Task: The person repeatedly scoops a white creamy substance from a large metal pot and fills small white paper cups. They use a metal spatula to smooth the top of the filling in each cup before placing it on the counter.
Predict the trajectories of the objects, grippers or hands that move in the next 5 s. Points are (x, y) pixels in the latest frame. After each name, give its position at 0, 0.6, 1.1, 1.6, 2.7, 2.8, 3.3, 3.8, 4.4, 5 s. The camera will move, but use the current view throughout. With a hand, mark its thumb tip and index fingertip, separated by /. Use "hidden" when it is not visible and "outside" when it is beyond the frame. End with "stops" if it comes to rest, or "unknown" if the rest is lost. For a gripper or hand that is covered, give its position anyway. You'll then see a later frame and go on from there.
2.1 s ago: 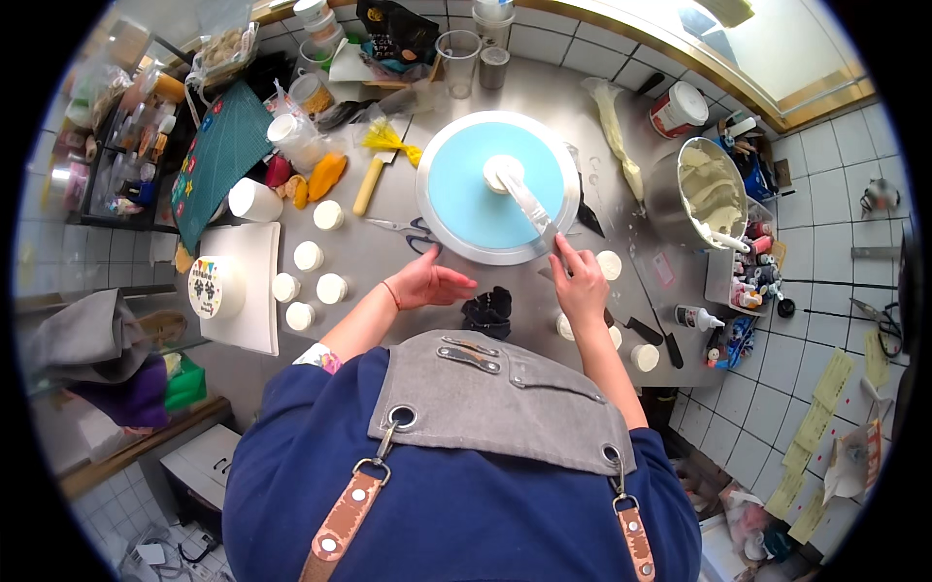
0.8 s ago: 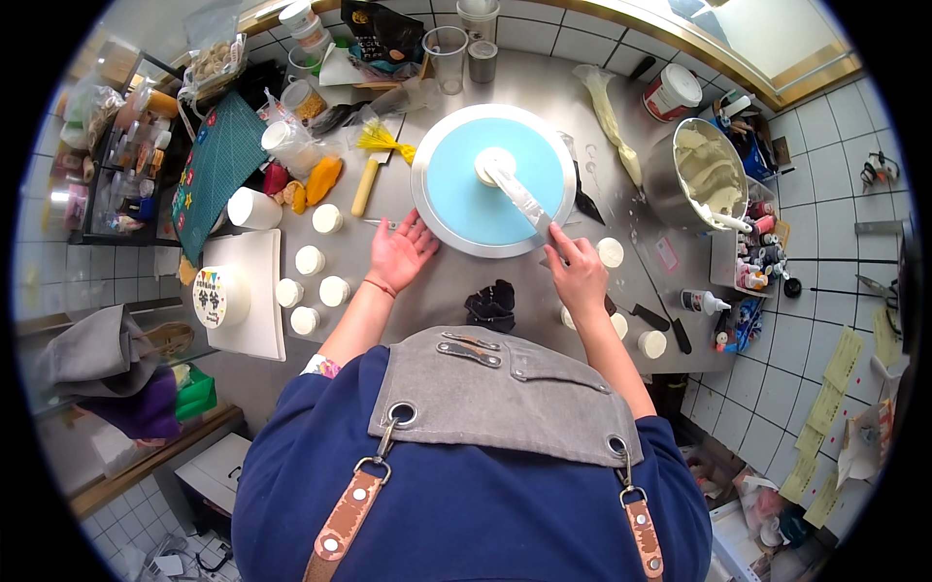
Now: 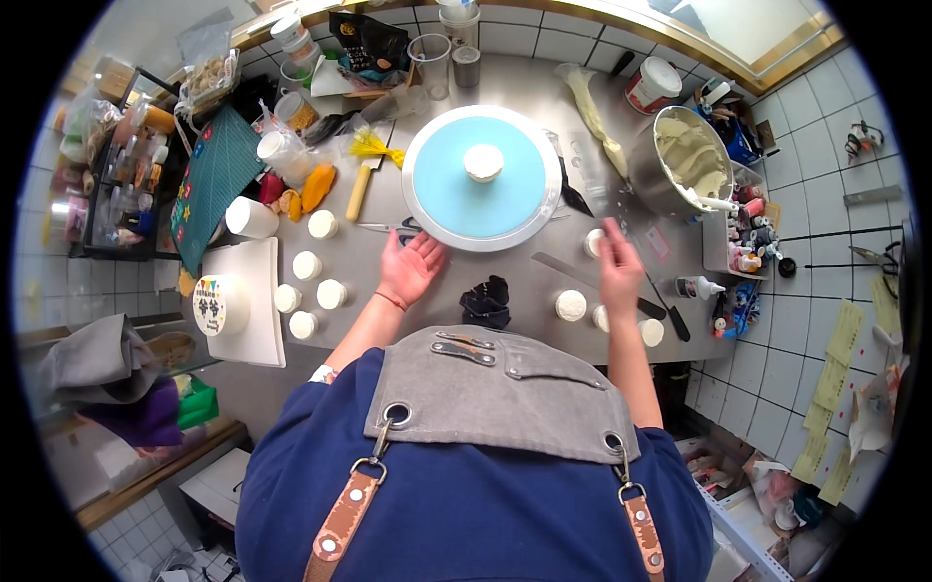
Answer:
metal icing spatula with wooden handle: (594, 204) (655, 263) (612, 236) (532, 263) (690, 174) (679, 203) (662, 246) (748, 214) (734, 226) (719, 167)
small white paper cup with cream: (484, 163) (482, 163) (465, 171) (410, 278) (483, 270) (480, 262) (474, 205) (500, 188) (514, 185) (525, 175)
left hand: (394, 230)/(428, 229) (490, 186)/(451, 138) (481, 192)/(458, 149) (435, 291)/(415, 202) (469, 291)/(458, 195) (467, 286)/(452, 194) (431, 217)/(465, 183) (445, 195)/(487, 183) (461, 189)/(505, 180) (468, 181)/(507, 175)
right hand: (599, 241)/(608, 221) (640, 303)/(657, 281) (604, 301)/(625, 264) (575, 310)/(570, 295) (676, 216)/(691, 193) (669, 249)/(682, 223) (659, 304)/(669, 273) (760, 211)/(763, 214) (751, 236)/(747, 245) (726, 164)/(725, 168)

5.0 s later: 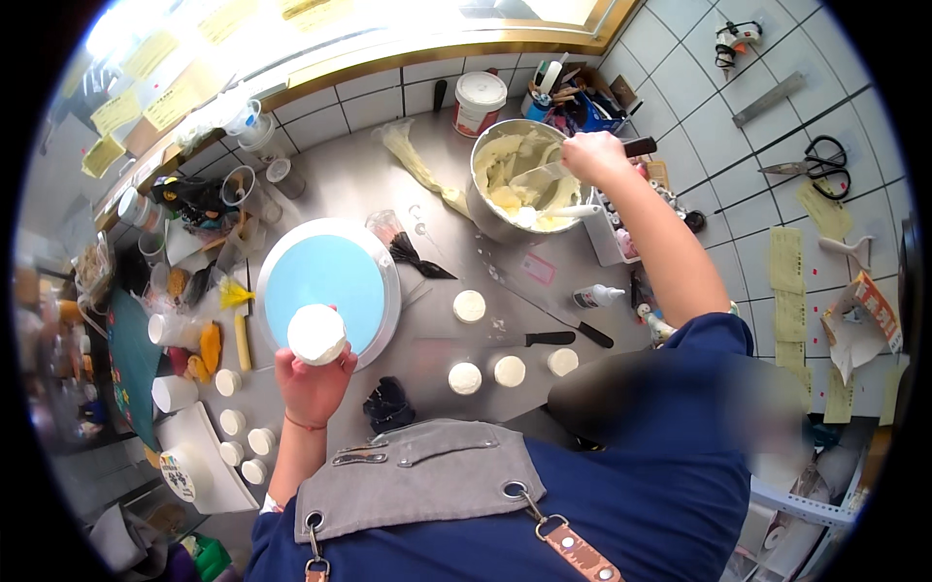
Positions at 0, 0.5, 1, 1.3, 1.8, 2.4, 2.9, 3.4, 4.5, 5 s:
metal icing spatula with wooden handle: (568, 166) (553, 168) (553, 192) (583, 158) (417, 309) (452, 321) (466, 318) (532, 215) (401, 335) (373, 293)
small white paper cup with cream: (316, 333) (345, 262) (327, 275) (297, 332) hidden hidden hidden hidden (146, 553) (215, 397)
left hand: (285, 345)/(328, 308) (296, 315)/(338, 284) (282, 326)/(330, 289) (287, 333)/(330, 292) (282, 342)/(321, 307) (291, 354)/(326, 321) (281, 349)/(313, 319) (293, 364)/(319, 315) (331, 351)/(303, 311) (337, 300)/(305, 284)
right hand: (574, 159)/(576, 162) (559, 166)/(561, 167) (563, 185)/(576, 191) (605, 156)/(605, 164) (487, 330)/(463, 315) (515, 351)/(500, 337) (522, 335)/(505, 323) (558, 257)/(547, 225) (469, 361)/(427, 346) (430, 311)/(397, 297)

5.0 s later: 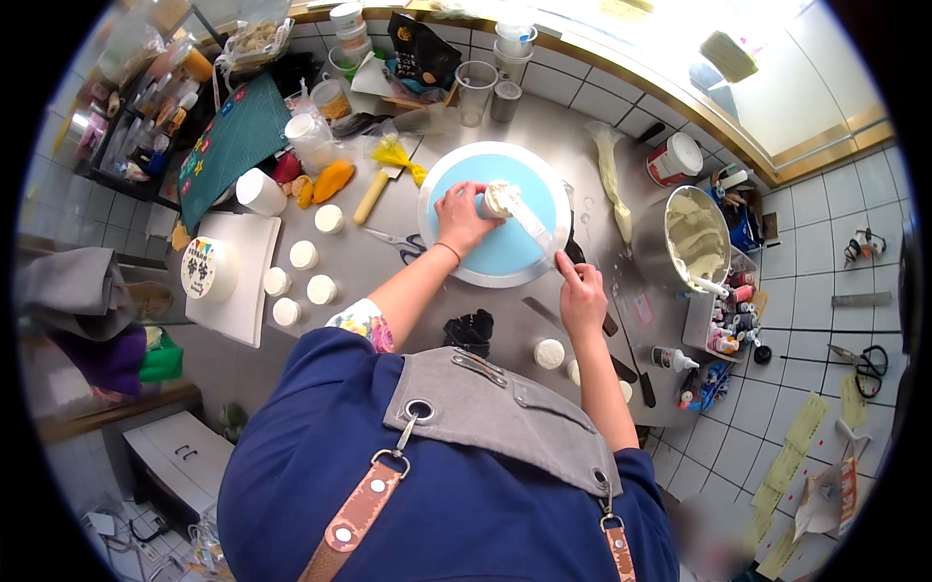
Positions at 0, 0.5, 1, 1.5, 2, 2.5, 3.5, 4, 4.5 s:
metal icing spatula with wooden handle: (542, 237) (532, 244) (537, 248) (540, 246) (543, 249) (554, 244) (574, 241) (604, 270) (571, 311)
small white paper cup with cream: (498, 201) (515, 208) (515, 208) (515, 208) (515, 208) (515, 208) (545, 179) (518, 308) (549, 426)
left hand: (501, 222)/(483, 191) (435, 234)/(434, 229) (423, 279)/(435, 266) (425, 267)/(440, 249) (422, 263)/(430, 244) (448, 248)/(437, 219) (520, 218)/(524, 173) (501, 259)/(510, 204) (515, 262)/(527, 221)
right hand: (573, 283)/(560, 254) (561, 289)/(548, 261) (562, 294)/(552, 265) (562, 291)/(553, 261) (566, 295)/(557, 264) (573, 289)/(567, 259) (602, 288)/(591, 255) (629, 323)/(626, 293) (571, 354)/(572, 321)

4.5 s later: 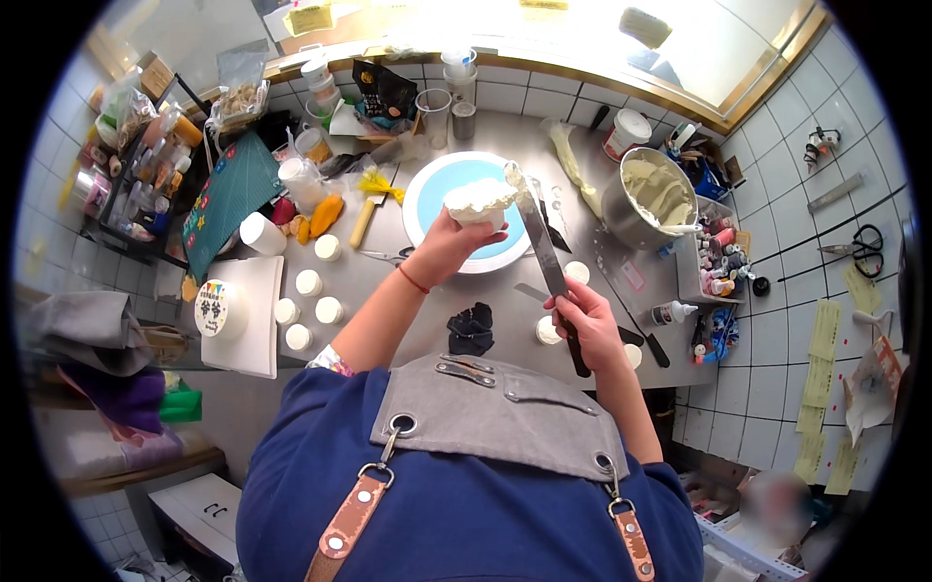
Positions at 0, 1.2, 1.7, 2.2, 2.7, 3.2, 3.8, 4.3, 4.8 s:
metal icing spatula with wooden handle: (548, 263) (534, 263) (536, 262) (569, 270) (651, 213) (629, 287) (544, 284) (654, 229) (542, 242)
small white paper cup with cream: (478, 207) (471, 211) (476, 206) (471, 190) (509, 188) (507, 181) (463, 183) (468, 213) (468, 219)
left hand: (485, 226)/(490, 194) (496, 224)/(486, 194) (479, 215)/(483, 189) (475, 203)/(477, 181) (455, 194)/(508, 187) (458, 189)/(507, 175) (447, 197)/(469, 165) (487, 240)/(453, 188) (482, 240)/(465, 203)
right hand: (558, 301)/(551, 273) (542, 307)/(540, 276) (545, 304)/(542, 273) (578, 309)/(567, 286) (648, 256)/(656, 229) (621, 339)/(629, 311) (568, 329)/(562, 304) (650, 267)/(658, 245) (564, 281)/(566, 255)

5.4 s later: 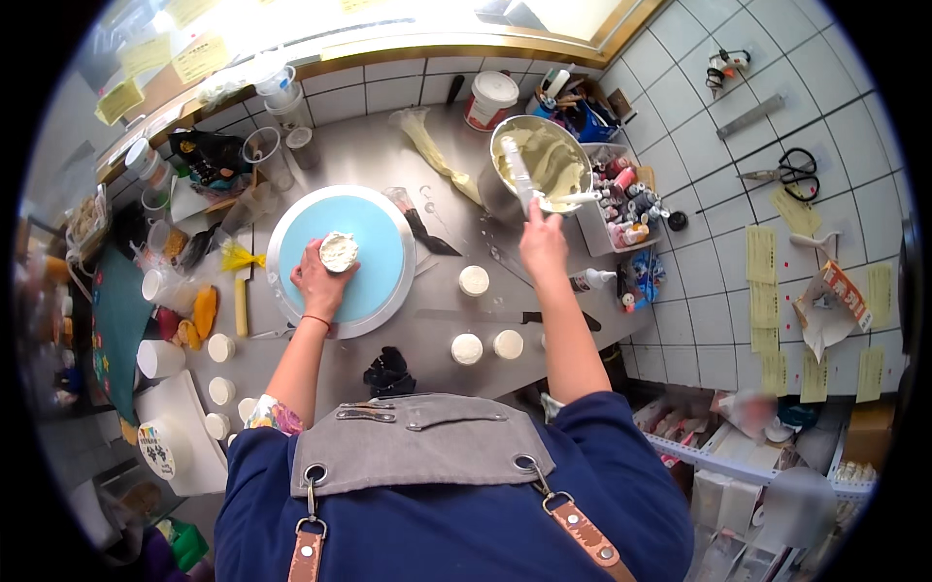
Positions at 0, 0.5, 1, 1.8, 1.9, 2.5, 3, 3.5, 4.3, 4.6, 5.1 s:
metal icing spatula with wooden handle: (524, 185) (547, 247) (511, 319) (388, 268) (382, 271) (379, 274) (378, 276) (379, 273) (379, 281) (383, 280) (365, 292)
left hand: (355, 266)/(322, 241) (348, 277)/(310, 250) (323, 309)/(278, 291) (311, 301)/(276, 286) (325, 317)/(299, 308) (292, 344)/(306, 326) (292, 346)/(313, 330) (291, 340)/(313, 325) (293, 339)/(318, 327) (306, 336)/(334, 331) (283, 337)/(305, 322)
right hand: (529, 225)/(537, 200) (554, 262)/(542, 257) (524, 347)/(517, 340) (422, 303)/(406, 279) (420, 304)/(403, 281) (412, 308)/(397, 284) (411, 312)/(399, 288) (412, 308)/(399, 285) (412, 315)/(397, 290) (416, 315)/(401, 291) (406, 322)/(391, 298)

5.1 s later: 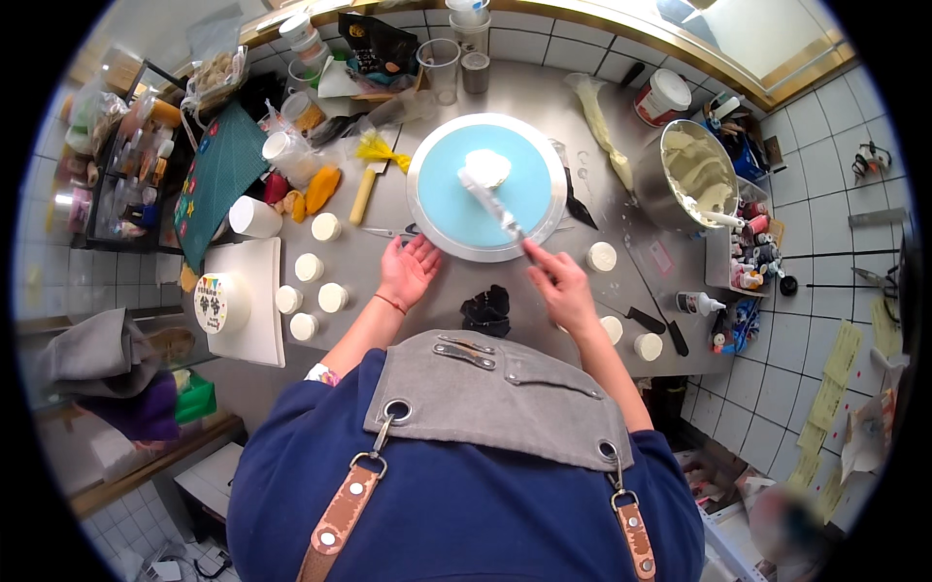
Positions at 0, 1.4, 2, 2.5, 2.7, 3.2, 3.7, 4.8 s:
metal icing spatula with wooden handle: (508, 223) (557, 246) (572, 276) (541, 307) (616, 273) (684, 207) (636, 289) (536, 268)
small white paper cup with cream: (486, 169) (464, 245) (472, 248) (478, 220) (468, 211) (465, 226) (504, 226) (464, 313)
left hand: (399, 237)/(426, 231) (457, 300)/(453, 183) (483, 312)/(457, 200) (501, 272)/(439, 180) (491, 263)/(432, 179) (465, 272)/(462, 207) (452, 250)/(519, 218) (463, 282)/(517, 308)
right hand: (535, 268)/(532, 239) (570, 292)/(566, 268) (587, 323)/(587, 302) (581, 346)/(577, 331) (615, 320)/(623, 300) (674, 254)/(689, 224) (622, 342)/(630, 313) (561, 312)/(551, 293)

